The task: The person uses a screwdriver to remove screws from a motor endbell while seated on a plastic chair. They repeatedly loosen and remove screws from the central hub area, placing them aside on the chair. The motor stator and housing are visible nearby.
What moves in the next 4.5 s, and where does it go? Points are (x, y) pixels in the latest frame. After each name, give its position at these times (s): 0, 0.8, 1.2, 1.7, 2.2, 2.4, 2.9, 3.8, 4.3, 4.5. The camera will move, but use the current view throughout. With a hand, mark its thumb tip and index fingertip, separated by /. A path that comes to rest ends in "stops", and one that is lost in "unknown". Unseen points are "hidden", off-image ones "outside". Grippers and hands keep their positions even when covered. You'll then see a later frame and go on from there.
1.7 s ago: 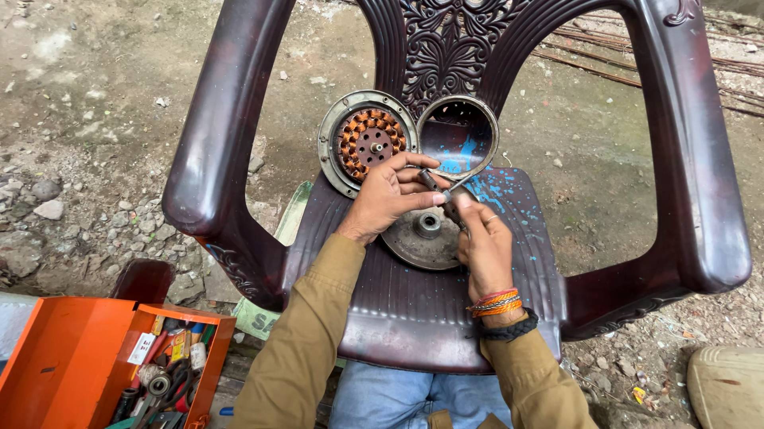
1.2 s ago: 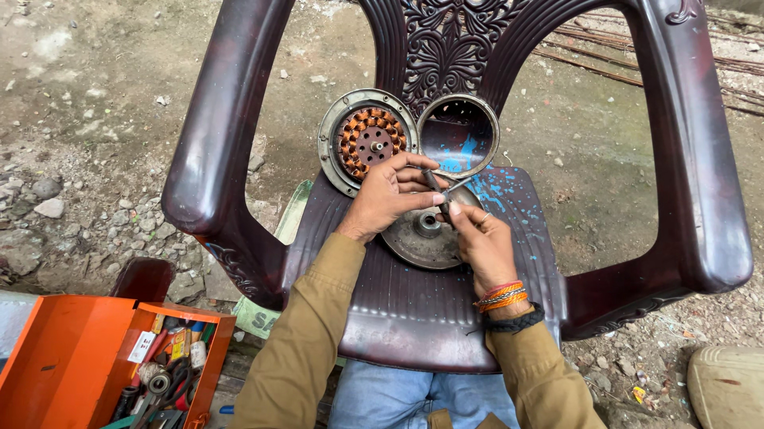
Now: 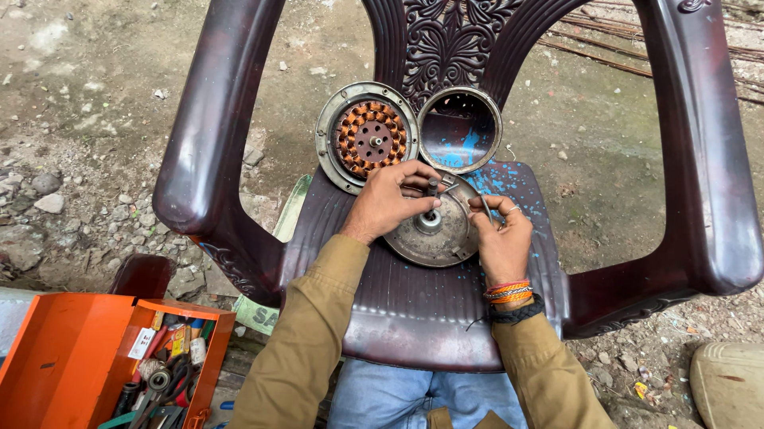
steel wrench with socket head: hidden hidden hidden hidden (486, 231) (486, 231) (487, 220) (511, 204) (478, 164) (474, 174)
right hand: (474, 213)/(474, 203) (473, 214)/(474, 204) (473, 214)/(474, 204) (472, 215)/(473, 204) (510, 197)/(515, 187) (517, 208)/(522, 186) (487, 193)/(490, 186) (529, 167)/(539, 157) (504, 151)/(516, 136) (498, 159)/(512, 142)

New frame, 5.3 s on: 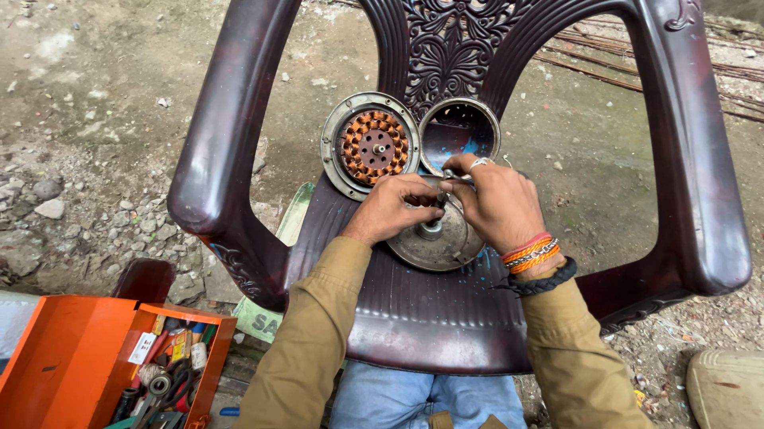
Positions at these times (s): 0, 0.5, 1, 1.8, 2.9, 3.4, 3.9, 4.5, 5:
right hand: (445, 181)/(451, 163) (446, 184)/(452, 168) (447, 186)/(451, 170) (450, 186)/(442, 171) (446, 181)/(449, 173) (448, 187)/(449, 181) (465, 167)/(459, 166) (473, 153)/(466, 154) (455, 178)/(453, 176)

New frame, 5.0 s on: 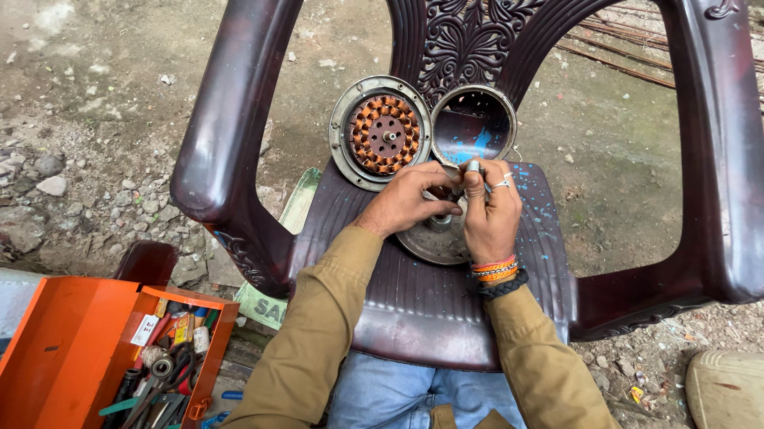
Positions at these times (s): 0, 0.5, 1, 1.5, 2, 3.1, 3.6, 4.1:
right hand: (471, 167)/(468, 166) (468, 173)/(469, 169) (464, 177)/(467, 171) (460, 178)/(462, 170) (450, 183)/(464, 163) (470, 174)/(475, 151) (506, 197)/(502, 188) (413, 50)/outside

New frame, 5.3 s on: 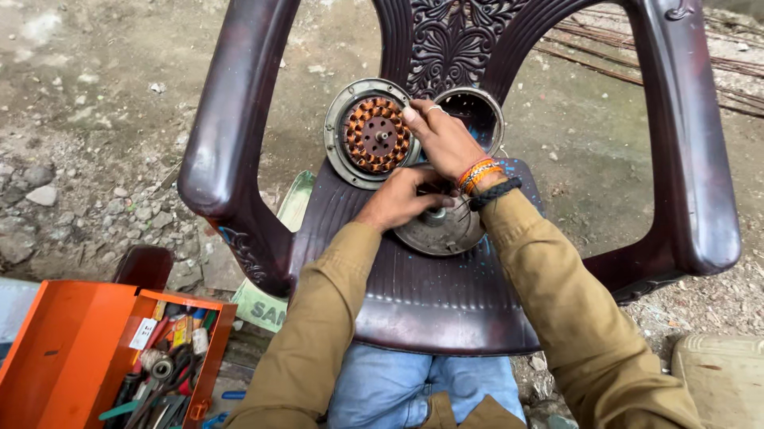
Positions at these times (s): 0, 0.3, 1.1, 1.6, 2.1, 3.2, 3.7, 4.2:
steel wrench with socket head: (453, 177) (452, 178) (450, 180) (431, 167) (427, 160) (423, 156) (427, 157) (429, 162)
left hand: (446, 205)/(451, 187) (447, 215)/(452, 185) (448, 202)/(448, 185) (434, 186)/(444, 176) (429, 174)/(441, 164) (425, 172)/(437, 161) (429, 175)/(438, 161) (430, 180)/(437, 168)
right hand: (409, 114)/(413, 103) (465, 110)/(436, 115) (488, 216)/(494, 201) (482, 229)/(495, 200) (484, 219)/(496, 204) (474, 213)/(493, 199) (481, 212)/(490, 202) (505, 275)/(502, 299)

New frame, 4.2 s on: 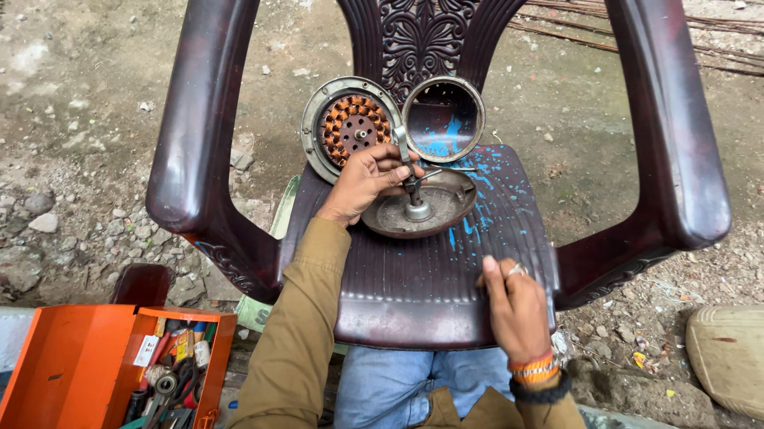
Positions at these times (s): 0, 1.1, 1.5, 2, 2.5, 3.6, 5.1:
steel wrench with socket head: (405, 153) (424, 173) (427, 177) (427, 174) (428, 170) (433, 164) (427, 169)
left hand: (407, 171)/(414, 158) (421, 200)/(425, 182) (423, 198)/(431, 173) (426, 198)/(428, 181) (429, 210)/(430, 176) (431, 209)/(431, 178) (427, 186)/(424, 172)
right hand: (489, 260)/(490, 285) (426, 178)/(429, 161) (422, 190)/(433, 160) (422, 184)/(429, 158) (426, 169)/(428, 155) (430, 162)/(433, 147) (423, 205)/(429, 179)

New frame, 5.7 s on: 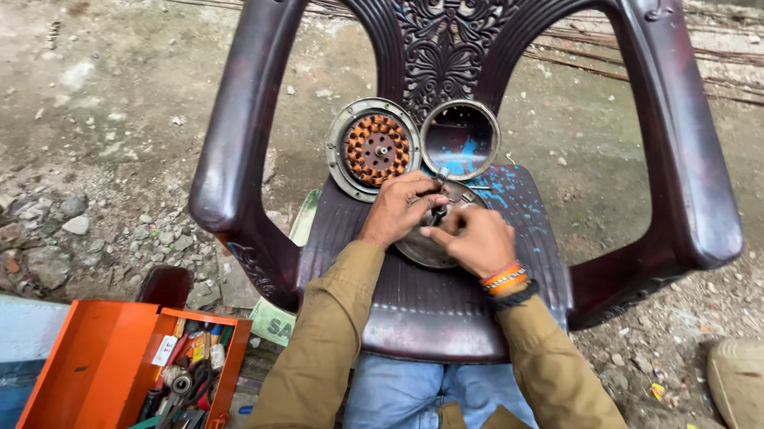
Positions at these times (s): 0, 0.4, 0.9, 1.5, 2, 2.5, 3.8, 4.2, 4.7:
right hand: (423, 234)/(455, 234) (437, 200)/(437, 168) (434, 234)/(449, 194) (432, 215)/(440, 179) (434, 229)/(446, 180) (441, 208)/(463, 147) (427, 231)/(443, 168) (433, 227)/(462, 170) (438, 234)/(461, 181)

